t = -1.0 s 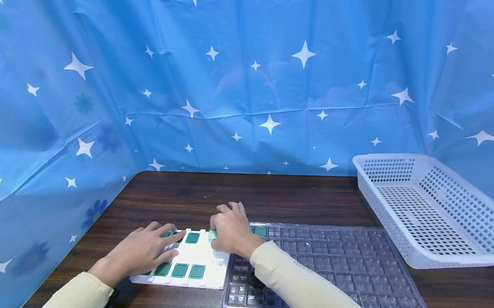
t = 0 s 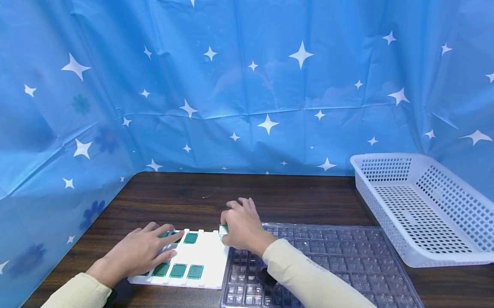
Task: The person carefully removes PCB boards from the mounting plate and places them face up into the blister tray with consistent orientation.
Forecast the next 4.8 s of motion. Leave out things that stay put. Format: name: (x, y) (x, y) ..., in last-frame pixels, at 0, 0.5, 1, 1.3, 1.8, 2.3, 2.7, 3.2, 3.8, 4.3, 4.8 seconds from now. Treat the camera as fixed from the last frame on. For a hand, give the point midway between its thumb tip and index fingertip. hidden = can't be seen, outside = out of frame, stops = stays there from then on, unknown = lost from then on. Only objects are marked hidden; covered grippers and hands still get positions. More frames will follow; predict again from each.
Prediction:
small green square PCB board: (224, 230) (228, 229) (234, 229) (239, 228) (248, 228) (255, 226) (259, 225) (262, 224) (272, 225) (277, 226) (275, 228)
right hand: (215, 223) (218, 222) (223, 221) (228, 221) (235, 221) (242, 220) (244, 219) (247, 218) (256, 219) stops

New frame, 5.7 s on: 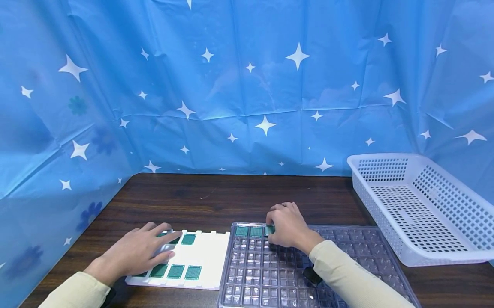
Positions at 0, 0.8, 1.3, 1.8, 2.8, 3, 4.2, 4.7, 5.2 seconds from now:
right hand: (253, 224) (253, 224) (253, 224) (248, 224) (228, 232) (224, 236) (205, 250) (199, 253) (192, 256)

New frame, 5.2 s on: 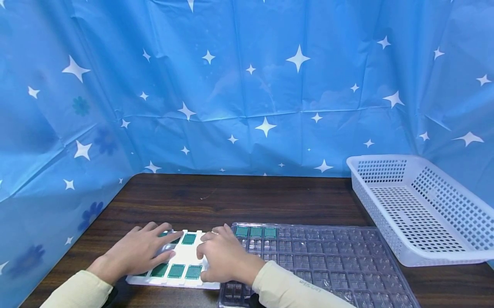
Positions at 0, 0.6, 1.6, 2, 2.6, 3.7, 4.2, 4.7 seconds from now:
small green square PCB board: (194, 272) (194, 272) (194, 272) (194, 272) (191, 272) (190, 271) (193, 268) (200, 264)
right hand: (193, 256) (190, 259) (185, 262) (186, 263) (186, 263) (187, 264) (190, 261) (195, 256)

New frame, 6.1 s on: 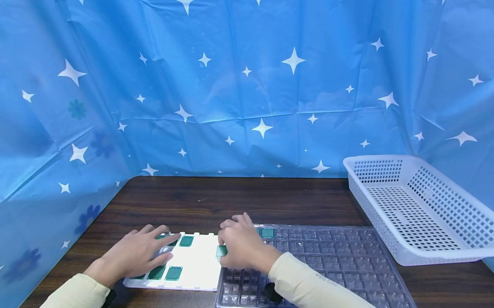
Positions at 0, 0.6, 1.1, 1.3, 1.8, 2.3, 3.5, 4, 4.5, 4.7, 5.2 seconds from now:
small green square PCB board: (222, 252) (232, 247) (237, 246) (239, 245) (247, 243) (256, 240) (272, 231) (278, 231) stops
right hand: (213, 243) (222, 240) (226, 239) (229, 239) (236, 237) (242, 233) (256, 226) (261, 225) stops

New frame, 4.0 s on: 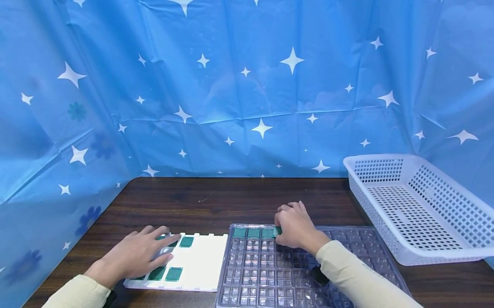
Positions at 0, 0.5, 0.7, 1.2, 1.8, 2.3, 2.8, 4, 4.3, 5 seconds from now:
right hand: (262, 226) (264, 225) (264, 226) (264, 226) (263, 226) (252, 226) (241, 228) (217, 237) (213, 239) (206, 242)

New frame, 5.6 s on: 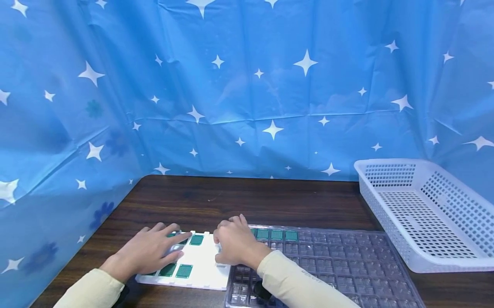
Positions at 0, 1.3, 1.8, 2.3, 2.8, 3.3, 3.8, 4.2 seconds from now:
right hand: (208, 241) (192, 237) (188, 236) (188, 232) (188, 233) stops

